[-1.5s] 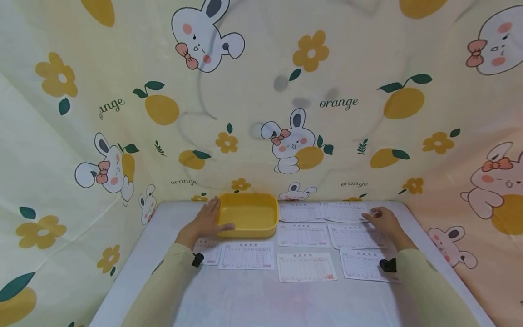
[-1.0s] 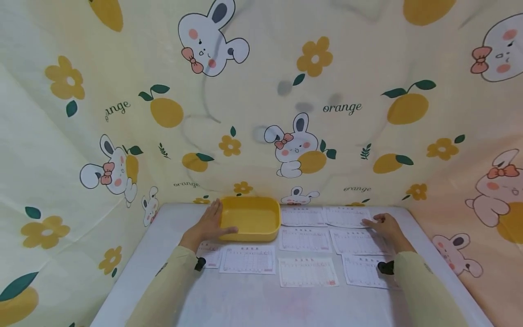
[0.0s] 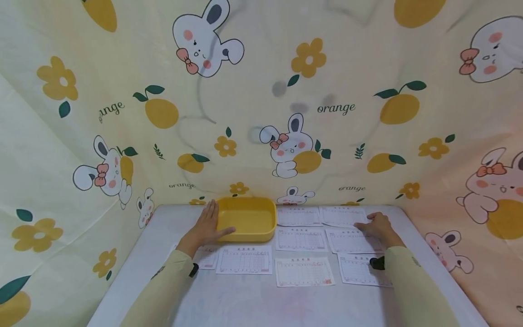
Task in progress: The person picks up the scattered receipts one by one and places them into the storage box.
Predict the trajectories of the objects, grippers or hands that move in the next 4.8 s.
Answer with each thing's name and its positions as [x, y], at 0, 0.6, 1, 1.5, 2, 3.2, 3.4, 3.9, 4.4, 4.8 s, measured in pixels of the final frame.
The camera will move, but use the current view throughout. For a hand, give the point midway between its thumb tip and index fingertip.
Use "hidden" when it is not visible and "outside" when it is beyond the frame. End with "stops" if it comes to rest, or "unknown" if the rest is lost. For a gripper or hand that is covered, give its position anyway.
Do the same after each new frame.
white paper receipt: [342, 216] [343, 215] [345, 215] [345, 216] [347, 214] [333, 211] [326, 212] [308, 215] [294, 214] [282, 212]
right hand: [369, 223] [369, 224] [369, 221] [371, 220] [378, 217] [363, 215] [355, 216] [338, 217] [323, 215] [311, 213]

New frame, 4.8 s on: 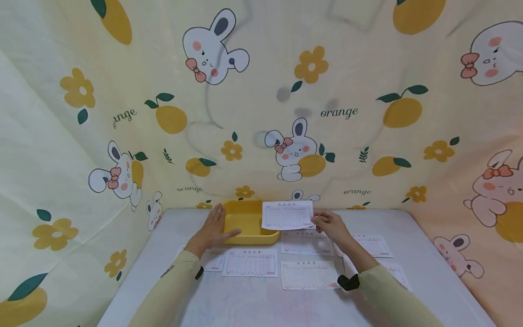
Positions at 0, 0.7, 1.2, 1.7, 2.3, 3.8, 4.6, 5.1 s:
white paper receipt: [288, 215] [270, 218] [263, 218] [258, 218] [258, 219] [248, 227] stops
right hand: [316, 217] [297, 218] [288, 217] [281, 216] [281, 216] [317, 224] [348, 232] [369, 235]

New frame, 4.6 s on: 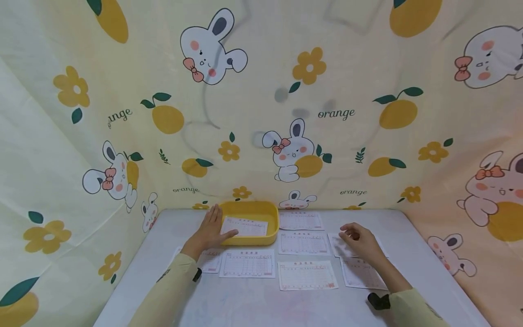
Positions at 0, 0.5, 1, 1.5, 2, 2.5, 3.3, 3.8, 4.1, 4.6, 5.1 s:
white paper receipt: [342, 246] [342, 246] [342, 246] [342, 246] [358, 246] [359, 246] [357, 246] [356, 245] [357, 243] [358, 238] [348, 229]
right hand: [345, 232] [365, 235] [378, 239] [384, 243] [383, 247] [383, 248] [383, 247] [384, 245] [388, 244] [393, 237] [382, 232]

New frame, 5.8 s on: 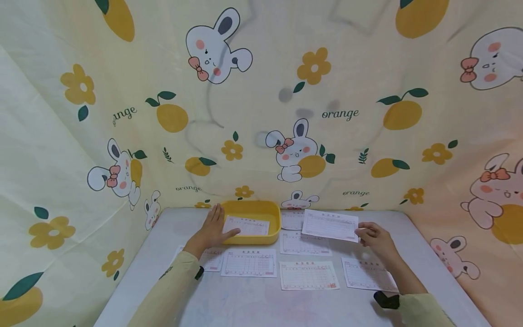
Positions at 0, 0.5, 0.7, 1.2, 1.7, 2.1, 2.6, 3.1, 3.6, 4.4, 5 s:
white paper receipt: [330, 225] [316, 222] [311, 221] [307, 219] [308, 215] [306, 211] [290, 214] [277, 215] [268, 218] [254, 218] [249, 221]
right hand: [360, 228] [346, 225] [341, 223] [336, 219] [338, 214] [336, 213] [319, 215] [305, 214] [293, 216] [279, 216] [275, 217]

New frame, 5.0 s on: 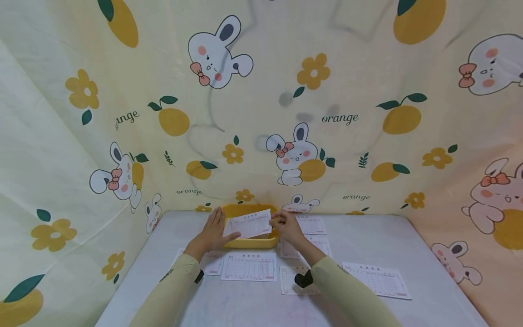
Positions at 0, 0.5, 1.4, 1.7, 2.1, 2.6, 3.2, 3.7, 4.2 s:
right hand: [275, 221] [276, 222] [285, 223] [295, 226] [307, 227] [319, 232] [341, 235] [356, 245] [371, 249]

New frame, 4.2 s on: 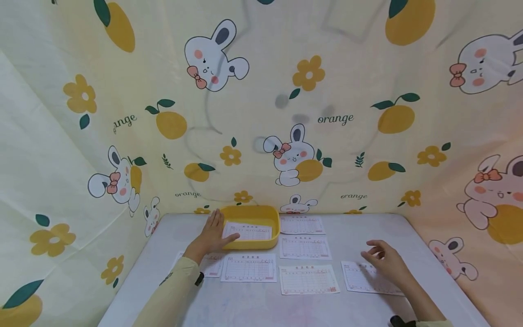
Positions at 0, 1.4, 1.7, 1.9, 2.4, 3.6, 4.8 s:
white paper receipt: [370, 279] [370, 279] [376, 277] [376, 277] hidden [372, 261] [336, 228]
right hand: [369, 248] [393, 274] stops

